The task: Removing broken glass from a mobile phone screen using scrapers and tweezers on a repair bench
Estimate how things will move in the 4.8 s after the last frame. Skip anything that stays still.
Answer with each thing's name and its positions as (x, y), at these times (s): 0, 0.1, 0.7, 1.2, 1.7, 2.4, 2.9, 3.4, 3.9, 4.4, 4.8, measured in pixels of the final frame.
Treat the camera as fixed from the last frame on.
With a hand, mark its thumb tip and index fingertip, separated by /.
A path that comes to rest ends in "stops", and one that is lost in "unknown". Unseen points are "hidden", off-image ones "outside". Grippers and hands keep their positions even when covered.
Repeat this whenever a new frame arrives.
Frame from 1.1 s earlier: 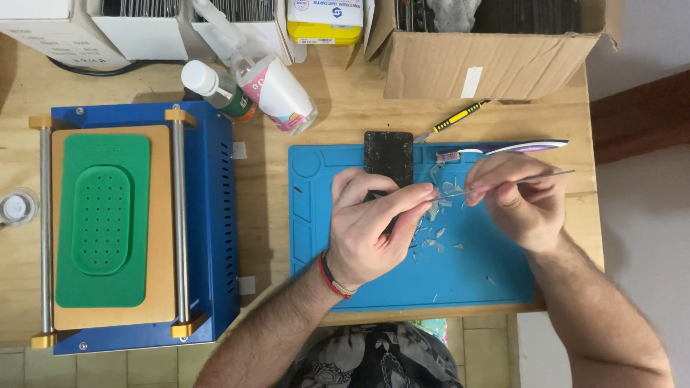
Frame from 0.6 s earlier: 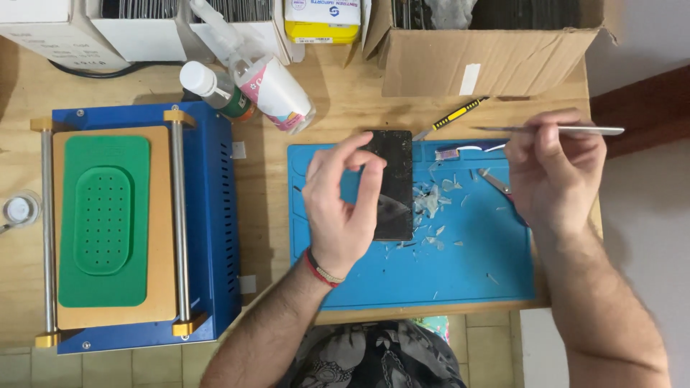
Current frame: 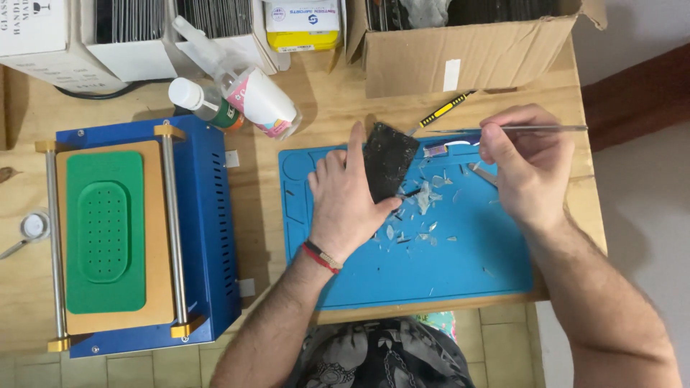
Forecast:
black phone with shattered screen: (383, 176) (385, 174) (383, 184) (399, 183) (357, 143) (396, 199) (402, 243) (369, 185) (402, 206) (407, 206) (400, 222)
silver metal scalpel scraper: (511, 129) (513, 129) (504, 137) hidden hidden hidden hidden hidden (526, 172) (510, 170) (521, 144)
purple and white toothbrush: (477, 143) (477, 143) (492, 120) stops
left hand: (402, 204)/(356, 126) (402, 210)/(365, 124) (373, 170)/(372, 162) (389, 172)/(388, 161) (332, 153)/(325, 144) (333, 170)/(425, 177) (390, 244)/(449, 232) (342, 187)/(393, 147) (397, 183)/(428, 161) (397, 186)/(428, 167) (409, 196)/(414, 167)
right hand: (489, 127)/(486, 127) (490, 126)/(486, 127) (507, 128)/(476, 138) (409, 188)/(407, 186) (426, 191)/(427, 188) (464, 177)/(456, 167) (459, 187)/(456, 187) (437, 181)/(417, 174) (659, 125)/(623, 160) (483, 174)/(462, 168) (500, 158)/(482, 150)

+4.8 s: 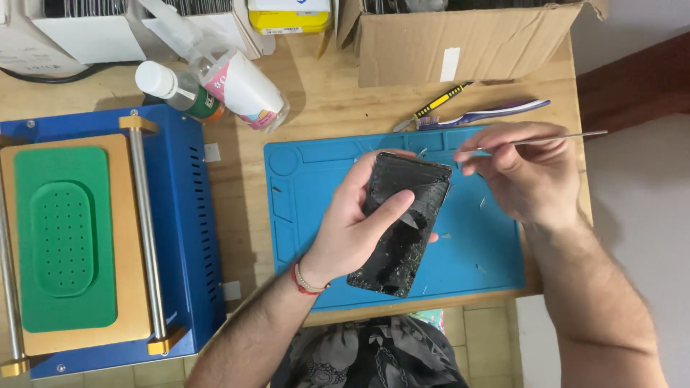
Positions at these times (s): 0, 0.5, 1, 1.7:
black phone with shattered screen: (400, 224) (389, 212) (387, 211) (380, 210)
silver metal scalpel scraper: (528, 141) (519, 138) (506, 133) (494, 136)
left hand: (410, 196)/(414, 164) (406, 188)/(402, 152) (399, 182)/(407, 153) (394, 182)/(356, 172)
right hand: (505, 156)/(485, 146) (480, 149)/(478, 149) (482, 142)/(479, 145) (460, 153)/(459, 149)

